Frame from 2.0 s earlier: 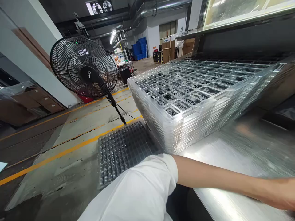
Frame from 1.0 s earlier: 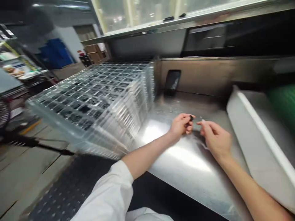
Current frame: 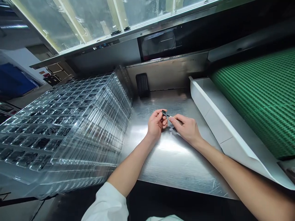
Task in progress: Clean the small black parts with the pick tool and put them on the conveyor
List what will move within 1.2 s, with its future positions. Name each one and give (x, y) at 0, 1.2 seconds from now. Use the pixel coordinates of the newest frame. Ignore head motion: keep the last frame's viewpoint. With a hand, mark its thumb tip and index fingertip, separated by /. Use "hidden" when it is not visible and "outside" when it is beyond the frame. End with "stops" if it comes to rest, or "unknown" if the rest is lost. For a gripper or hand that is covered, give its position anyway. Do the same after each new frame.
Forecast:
cream-handled pick tool: (173, 118) (178, 114)
right hand: (170, 117)/(172, 123) (172, 115)/(174, 118)

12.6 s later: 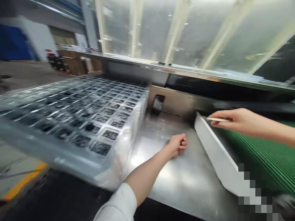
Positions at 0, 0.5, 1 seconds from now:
cream-handled pick tool: (218, 120) outside outside
left hand: (186, 135)/(183, 140) (196, 141)/(190, 145) (198, 143)/(192, 147)
right hand: (213, 124)/(207, 122) outside outside

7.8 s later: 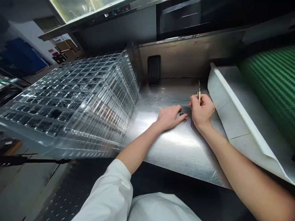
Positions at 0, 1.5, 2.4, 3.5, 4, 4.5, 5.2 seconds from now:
cream-handled pick tool: (200, 95) (189, 98) (182, 100) (184, 99) (189, 97) (188, 97) (187, 96)
left hand: (187, 116)/(181, 113) (174, 103)/(174, 97) (176, 103)/(173, 104) (179, 101)/(175, 103) (180, 104)/(182, 100) (179, 104)/(178, 101) (179, 102)/(180, 100)
right hand: (193, 96)/(191, 101) (179, 101)/(181, 101) (175, 104)/(177, 103) (178, 102)/(177, 99) (179, 100)/(181, 98) stops

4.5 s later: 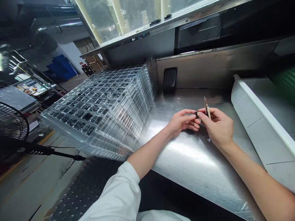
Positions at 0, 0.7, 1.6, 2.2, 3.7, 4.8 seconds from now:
cream-handled pick tool: (208, 110) (206, 110) (207, 111) (203, 112) (203, 115) (207, 114)
small black plastic part: (196, 114) (196, 114) (196, 114) (191, 110) (189, 108) (199, 112)
left hand: (198, 117)/(196, 114) (198, 114)/(199, 113) (199, 116)/(197, 113) (194, 110)/(194, 108) (192, 108)/(193, 105) (201, 114)/(200, 113)
right hand: (198, 113)/(198, 111) (197, 115)/(199, 112) (199, 115)/(199, 112) (201, 112)/(198, 115) (199, 113)/(198, 119) (199, 114)/(199, 121)

